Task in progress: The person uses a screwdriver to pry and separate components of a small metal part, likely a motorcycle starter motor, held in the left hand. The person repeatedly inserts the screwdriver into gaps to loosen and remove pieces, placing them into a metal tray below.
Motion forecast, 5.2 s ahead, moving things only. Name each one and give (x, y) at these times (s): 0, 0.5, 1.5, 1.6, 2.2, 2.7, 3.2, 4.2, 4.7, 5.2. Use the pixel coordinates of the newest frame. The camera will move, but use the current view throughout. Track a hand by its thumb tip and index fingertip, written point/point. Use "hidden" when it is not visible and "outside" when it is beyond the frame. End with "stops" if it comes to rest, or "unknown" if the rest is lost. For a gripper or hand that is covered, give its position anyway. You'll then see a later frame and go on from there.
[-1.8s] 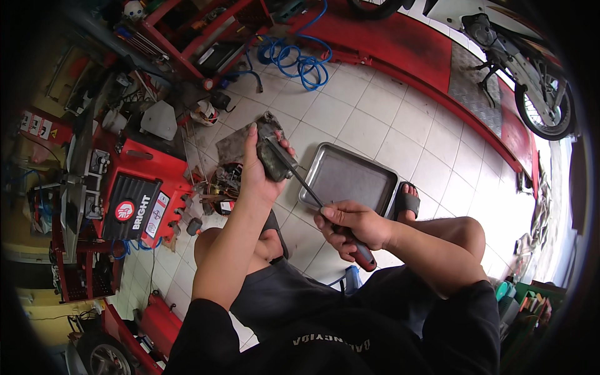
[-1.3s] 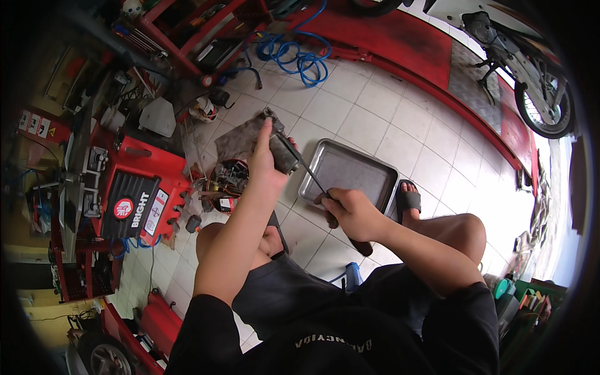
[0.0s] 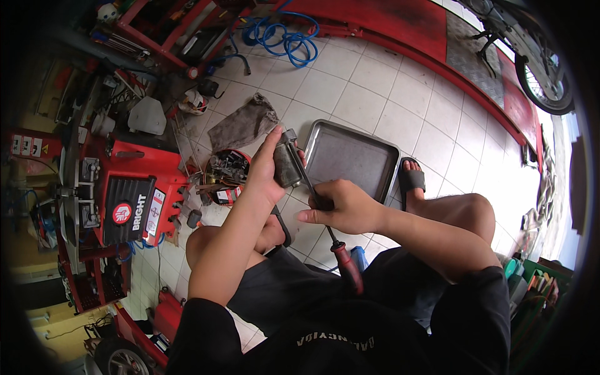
cylindrical starter motor body: (287, 168) (289, 166) (296, 166) (296, 166) (294, 164) (289, 163) (295, 164) stops
left hand: (277, 125)/(290, 140) (279, 123)/(290, 136) (288, 122)/(300, 137) (286, 122)/(299, 137) (284, 122)/(296, 136) (277, 119)/(292, 134) (287, 122)/(293, 135) (289, 119)/(288, 129) (285, 115)/(280, 123) (289, 118)/(287, 127)
right hand: (304, 215)/(321, 212) (312, 223)/(319, 218) (315, 229)/(304, 222) (318, 230)/(310, 219) (313, 225)/(309, 215) (313, 226)/(308, 215) (314, 229)/(316, 221) (306, 223)/(321, 224) (309, 222)/(320, 220) (310, 218)/(322, 219)

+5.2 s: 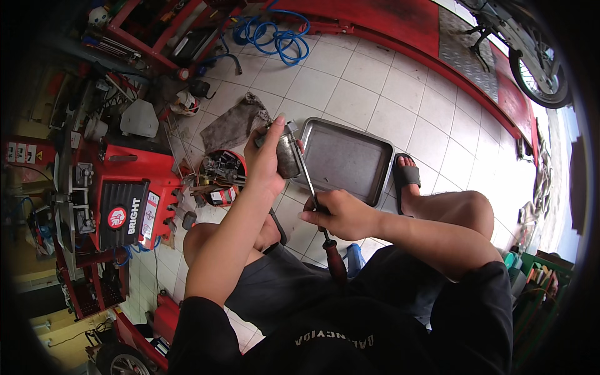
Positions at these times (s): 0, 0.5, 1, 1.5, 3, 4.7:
long screwdriver with red handle: (316, 206) (315, 205) (319, 210) (329, 189) (348, 135) (308, 189)
cylindrical starter motor body: (287, 159) (285, 159) (283, 158) (274, 154) (301, 150) (254, 148)
starter motor end cap: (275, 132) (272, 132) (269, 131) (261, 129) (281, 126) (237, 126)
left hand: (279, 117)/(277, 126) (278, 119)/(273, 127) (276, 116)/(268, 125) (264, 112)/(260, 122) (250, 119)/(281, 116) (223, 112)/(242, 116)
right hand: (303, 217)/(316, 218) (300, 220)/(313, 217) (302, 216)/(318, 215) (309, 190)/(331, 193) (307, 165)/(314, 166) (319, 191)/(303, 201)

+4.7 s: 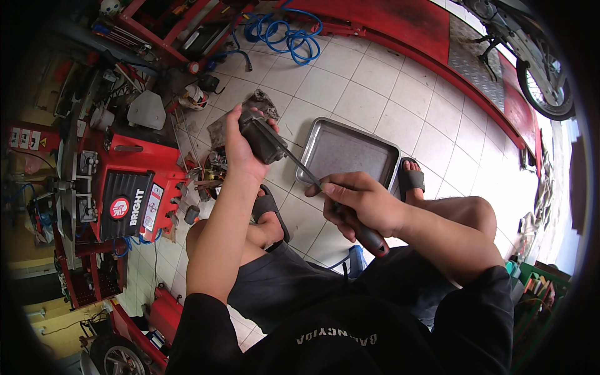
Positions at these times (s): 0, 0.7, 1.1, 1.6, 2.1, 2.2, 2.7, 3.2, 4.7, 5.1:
long screwdriver with red handle: (319, 187) (310, 191) (308, 195) (314, 211) (316, 213) (312, 212) (317, 211) (315, 213) stops
cylindrical starter motor body: (264, 143) (268, 143) (278, 150) (288, 158) (286, 158) (287, 158) (289, 159) (292, 159) (298, 160) (300, 162)
starter motor end cap: (249, 121) (262, 117) (273, 122) (285, 129) (284, 129) (284, 129) (287, 129) (288, 130) (296, 132) (297, 133)
left hand: (235, 106)/(254, 112) (250, 100)/(264, 109) (264, 104)/(278, 111) (279, 112)/(291, 121) (278, 111)/(289, 120) (278, 111)/(290, 120) (281, 112)/(293, 122) (282, 112)/(294, 122) (292, 113)/(304, 123) (292, 114)/(304, 124)
right hand: (329, 189)/(313, 198) (314, 208)/(308, 207) (311, 214)/(302, 208) (308, 229)/(305, 223) (311, 228)/(306, 220) (307, 228)/(300, 222) (310, 226)/(308, 221) (307, 225)/(308, 222) (313, 225)/(302, 214) (307, 221)/(302, 223)

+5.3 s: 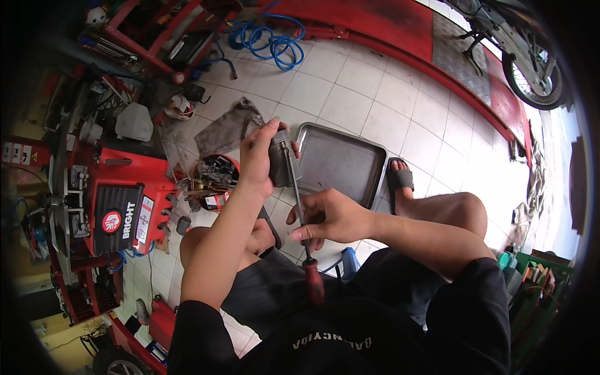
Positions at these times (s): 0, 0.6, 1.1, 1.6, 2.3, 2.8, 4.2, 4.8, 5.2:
long screwdriver with red handle: (302, 221) (308, 222) (320, 216) (322, 230) (330, 225) (329, 229) (359, 133) (277, 145) (315, 136)
cylindrical starter motor body: (282, 167) (277, 162) (279, 161) (284, 147) (298, 140) (309, 143) (244, 157) (239, 159) (274, 168)
starter motor end cap: (278, 139) (271, 134) (273, 133) (266, 124) (279, 118) (290, 120) (226, 139) (223, 138) (257, 139)
left hand: (272, 121)/(285, 130) (265, 117)/(277, 127) (265, 116)/(277, 125) (266, 107)/(268, 117) (278, 100)/(281, 110) (292, 101)/(293, 111) (213, 123)/(230, 131) (204, 122)/(227, 129) (252, 129)/(271, 131)
right hand: (293, 232)/(297, 228) (292, 233)/(301, 229) (301, 207)/(320, 217) (303, 224)/(316, 228) (312, 219)/(324, 224) (311, 225)/(322, 229) (328, 152)/(330, 159) (291, 197)/(302, 187) (285, 186)/(301, 162)

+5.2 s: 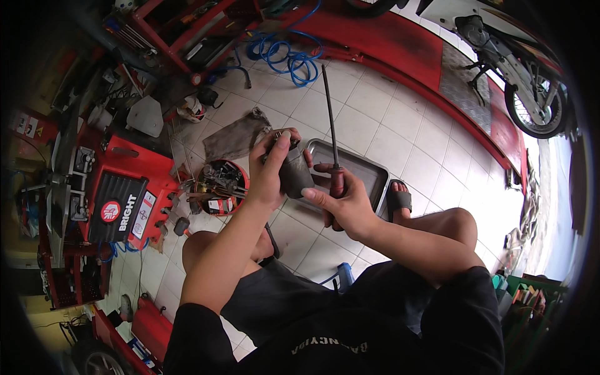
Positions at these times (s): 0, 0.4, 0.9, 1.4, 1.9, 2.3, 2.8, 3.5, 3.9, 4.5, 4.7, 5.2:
long screwdriver with red handle: (335, 150) (339, 153) (354, 144) (351, 157) (359, 151) (388, 124) (378, 137) (368, 183) (365, 186) (365, 154) (354, 124) (323, 168)
cylindrical starter motor body: (295, 175) (308, 178) (317, 167) (316, 180) (323, 174) (349, 153) (349, 150) (344, 188) (343, 190) (344, 198) stops
starter motor end cap: (283, 146) (299, 150) (302, 141) (239, 120) (242, 118) (267, 133) (274, 135) (217, 125) (206, 122) (210, 114) (209, 116) (231, 135)
left hand: (281, 136)/(296, 141) (296, 142)/(307, 142) (296, 131)/(305, 133) (215, 103)/(246, 105) (214, 102)/(252, 99) (291, 138)/(270, 109) (267, 125)/(274, 115) (189, 118)/(217, 114) (183, 116)/(209, 112) (193, 106)/(212, 103) (221, 101)/(212, 93) (245, 131)/(222, 116)
right hand: (305, 192)/(318, 173) (305, 194)/(317, 179) (319, 180)/(329, 177) (323, 188)/(338, 195) (331, 185)/(335, 179) (358, 169)/(356, 150) (352, 156)/(362, 160) (347, 187)/(355, 194) (346, 191)/(357, 197) (356, 168)/(361, 172) (357, 141)/(353, 143) (350, 204)/(343, 186)

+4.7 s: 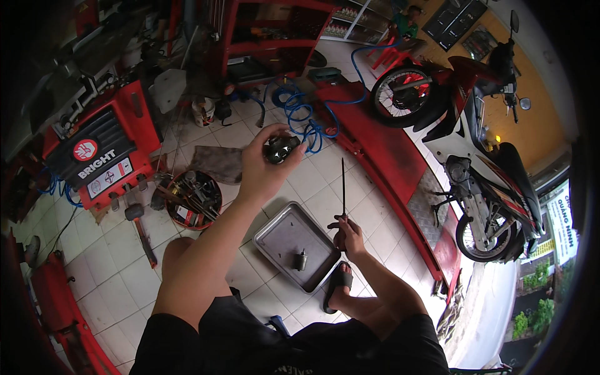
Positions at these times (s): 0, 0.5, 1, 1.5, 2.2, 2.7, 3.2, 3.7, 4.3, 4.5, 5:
long screwdriver with red handle: (344, 206) (339, 232) (337, 233) (333, 233) (323, 244) (306, 277) (310, 285) (309, 297) (313, 298) (316, 299) (323, 294)
starter motor end cap: (279, 148) (286, 174) (283, 168) (283, 169) (283, 177) (310, 213) (312, 219) (318, 233) (319, 233) (322, 234) (317, 226)
left hand: (302, 146)/(291, 132) (296, 177)/(292, 156) (300, 172)/(288, 152) (299, 173)/(289, 153) (295, 178)/(291, 161) (316, 216)/(322, 199) (317, 224)/(325, 207) (323, 237)/(332, 222) (323, 238)/(331, 222) (327, 240)/(333, 223) (323, 232)/(329, 215)
right hand: (342, 220)/(335, 220) (351, 264)/(346, 250) (354, 268)/(352, 251) (351, 269)/(348, 256) (336, 271)/(332, 260) (299, 290)/(301, 291) (306, 293)/(301, 290) (311, 294)/(296, 290) (308, 287)/(304, 294) (314, 289)/(300, 290) (316, 282)/(310, 287)

